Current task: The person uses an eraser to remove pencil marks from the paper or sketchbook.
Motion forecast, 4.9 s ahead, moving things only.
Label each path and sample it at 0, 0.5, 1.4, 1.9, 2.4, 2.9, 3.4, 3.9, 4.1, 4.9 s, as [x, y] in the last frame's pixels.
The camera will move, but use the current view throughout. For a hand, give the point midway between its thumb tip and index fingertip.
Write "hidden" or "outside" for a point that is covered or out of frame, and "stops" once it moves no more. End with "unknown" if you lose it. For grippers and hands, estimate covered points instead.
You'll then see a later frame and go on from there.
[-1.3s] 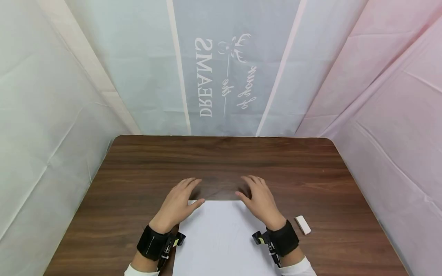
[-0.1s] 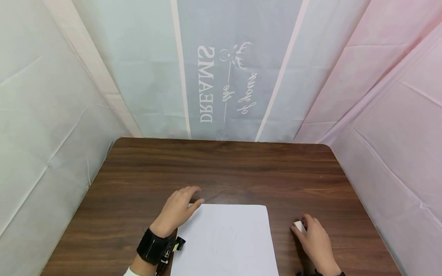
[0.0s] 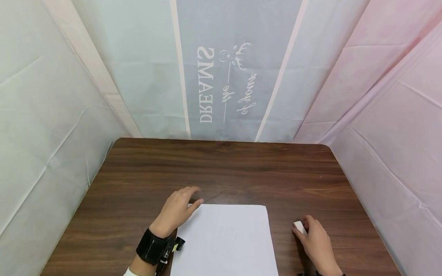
white rectangular eraser: [300, 228] [301, 223] [271, 191] [245, 187] [227, 197] [215, 201] stops
left hand: [204, 198] [204, 198] [208, 193] [209, 193] [214, 199] [214, 204] [214, 207] stops
right hand: [303, 229] [304, 225] [272, 193] [246, 191] [229, 202] [217, 206] stops

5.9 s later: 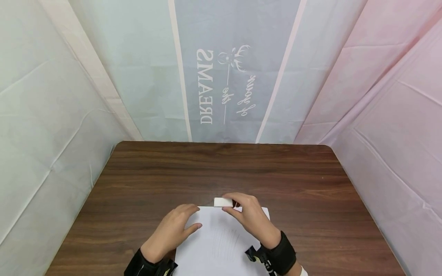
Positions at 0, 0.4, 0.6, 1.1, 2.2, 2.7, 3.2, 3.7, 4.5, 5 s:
white rectangular eraser: [223, 202] [224, 202] [224, 203] [225, 201] [228, 199] [229, 200] [231, 198] [232, 198] [231, 193] [228, 197]
white sheet of paper with pencil marks: [225, 244] [225, 245] [226, 244] [226, 236] [229, 226] [229, 221] stops
left hand: [202, 220] [205, 236] [204, 240] [204, 235] [209, 225] [209, 220] stops
right hand: [225, 207] [226, 207] [226, 207] [227, 206] [229, 204] [231, 204] [232, 201] [233, 203] [232, 197] [228, 200]

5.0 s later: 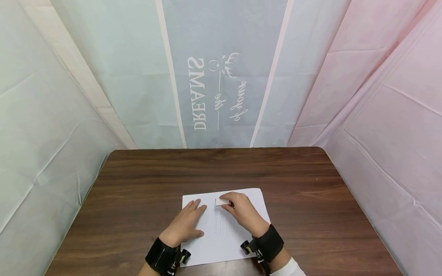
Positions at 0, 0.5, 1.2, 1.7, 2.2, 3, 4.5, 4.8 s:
white rectangular eraser: [223, 202] [220, 205] [218, 210] [219, 210] [219, 209] [221, 209] [226, 209] [227, 209]
right hand: [223, 205] [220, 208] [218, 212] [219, 212] [221, 213] [223, 213] [228, 213] [229, 213]

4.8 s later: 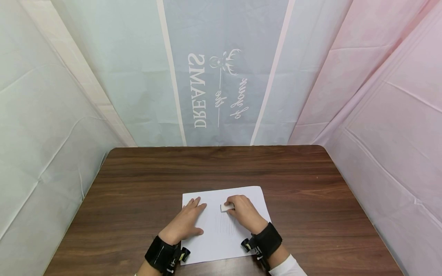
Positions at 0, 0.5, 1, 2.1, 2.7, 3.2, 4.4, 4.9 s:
white rectangular eraser: [227, 207] [228, 207] [229, 207] [231, 207] [232, 207] [233, 206] stops
right hand: [229, 212] [230, 211] [232, 211] [234, 211] [235, 211] [236, 211] [238, 211] [240, 211]

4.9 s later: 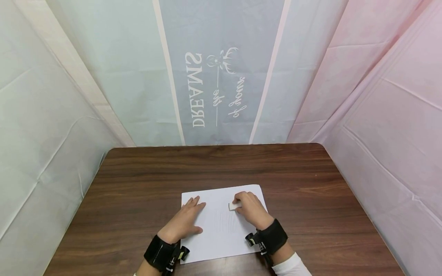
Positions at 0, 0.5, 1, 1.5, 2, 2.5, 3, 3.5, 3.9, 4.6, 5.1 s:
white rectangular eraser: [235, 205] [236, 205] [238, 205] [239, 206] [240, 206] [239, 202] [232, 201] [221, 203] [219, 207] stops
right hand: [239, 210] [240, 210] [241, 210] [244, 210] [244, 210] [240, 206] [231, 204] [220, 206] [218, 210] stops

